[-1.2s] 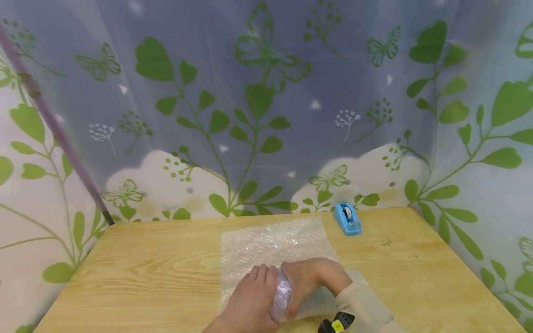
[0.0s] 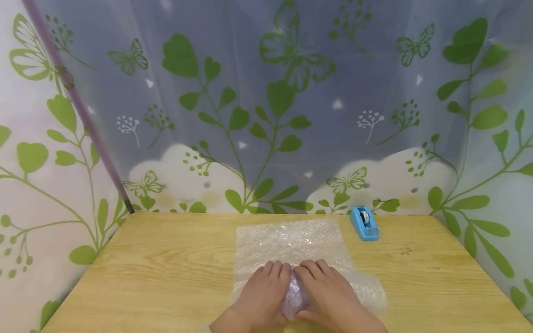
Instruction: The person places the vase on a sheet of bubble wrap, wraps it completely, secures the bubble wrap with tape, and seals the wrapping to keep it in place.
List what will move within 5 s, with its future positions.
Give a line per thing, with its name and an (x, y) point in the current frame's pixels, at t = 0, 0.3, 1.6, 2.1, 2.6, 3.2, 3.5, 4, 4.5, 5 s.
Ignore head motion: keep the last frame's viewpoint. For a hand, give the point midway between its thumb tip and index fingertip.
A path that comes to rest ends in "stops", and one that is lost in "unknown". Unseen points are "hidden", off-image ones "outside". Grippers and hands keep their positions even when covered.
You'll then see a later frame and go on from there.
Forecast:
purple and blue vase: (303, 293) (301, 294) (300, 291) (300, 299) (300, 302) (299, 300) (299, 299) (299, 299) (299, 300) (300, 304)
right hand: (293, 285) (294, 287) (294, 283) (291, 290) (289, 291) (290, 291) (292, 291) (291, 290) (288, 292) (287, 302)

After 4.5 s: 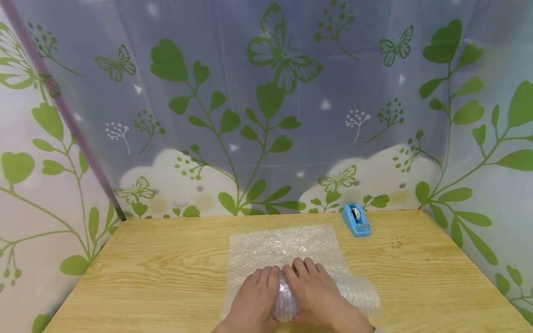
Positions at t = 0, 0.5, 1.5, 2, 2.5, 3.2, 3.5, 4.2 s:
left hand: (280, 285) (281, 291) (280, 289) (281, 292) (284, 295) stops

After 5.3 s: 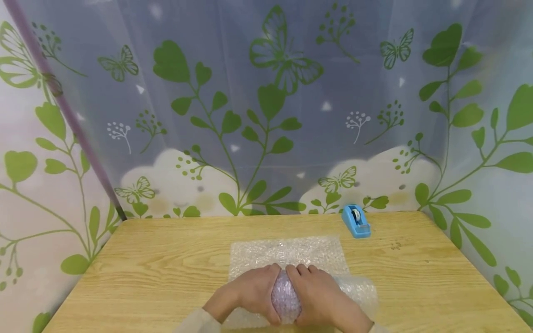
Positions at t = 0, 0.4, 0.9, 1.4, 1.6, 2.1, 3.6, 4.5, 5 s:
right hand: (289, 289) (289, 297) (289, 298) (290, 299) (291, 299) (290, 296) (285, 282) (286, 282) (288, 288)

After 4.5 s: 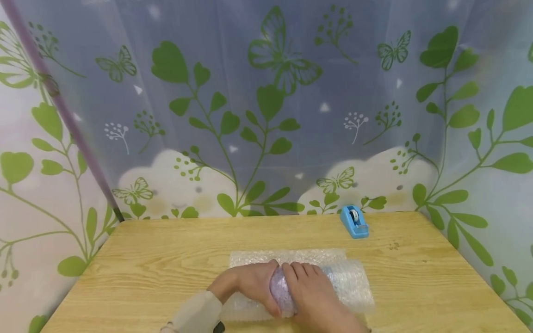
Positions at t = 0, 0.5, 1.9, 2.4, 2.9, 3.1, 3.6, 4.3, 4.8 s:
clear bubble wrap sheet: (296, 285) (296, 289) (294, 297) (294, 296) (297, 293) (296, 292) (296, 290) (296, 296) (295, 295)
left hand: (281, 290) (284, 296) (277, 295) (282, 295) (278, 293) (276, 292) (275, 291) (281, 302) (279, 284)
right hand: (285, 282) (287, 289) (289, 298) (286, 300) (285, 287) (286, 286) (287, 282) (288, 295) (289, 292)

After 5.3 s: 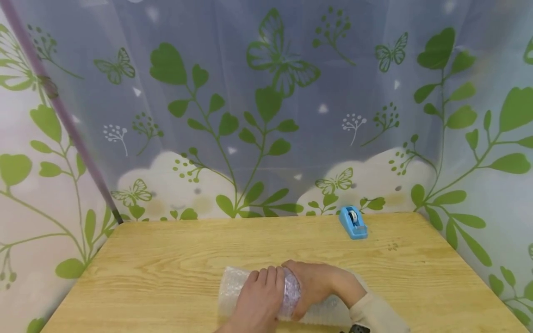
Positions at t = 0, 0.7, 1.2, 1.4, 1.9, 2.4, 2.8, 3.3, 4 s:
purple and blue vase: (292, 293) (291, 287) (291, 284) (290, 284) (289, 284) (289, 287) (290, 287) (290, 290) (289, 282)
clear bubble wrap sheet: (294, 294) (294, 287) (294, 283) (293, 283) (294, 283) (294, 285) (294, 286) (292, 290) (294, 281)
right hand: (285, 287) (289, 280) (289, 277) (288, 277) (287, 276) (286, 280) (290, 285) (287, 287) (283, 272)

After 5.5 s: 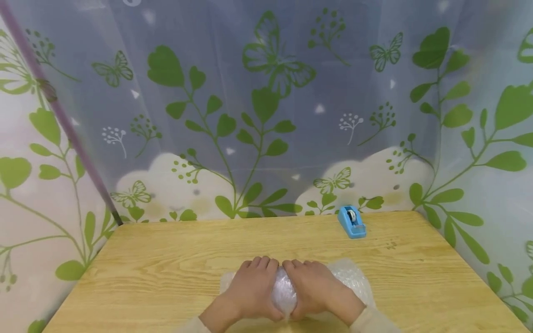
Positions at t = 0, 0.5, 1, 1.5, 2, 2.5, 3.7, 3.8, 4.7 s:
purple and blue vase: (291, 290) (290, 288) (289, 289) (292, 284) (290, 283) (289, 283) (290, 283) (289, 283) (290, 278)
clear bubble wrap sheet: (296, 290) (294, 288) (293, 290) (297, 284) (295, 282) (295, 282) (295, 283) (294, 283) (295, 278)
left hand: (281, 285) (277, 281) (277, 283) (278, 280) (277, 278) (277, 281) (279, 276) stops
right hand: (285, 286) (286, 288) (284, 287) (288, 277) (287, 277) (284, 278) (284, 276) (283, 275) (284, 271)

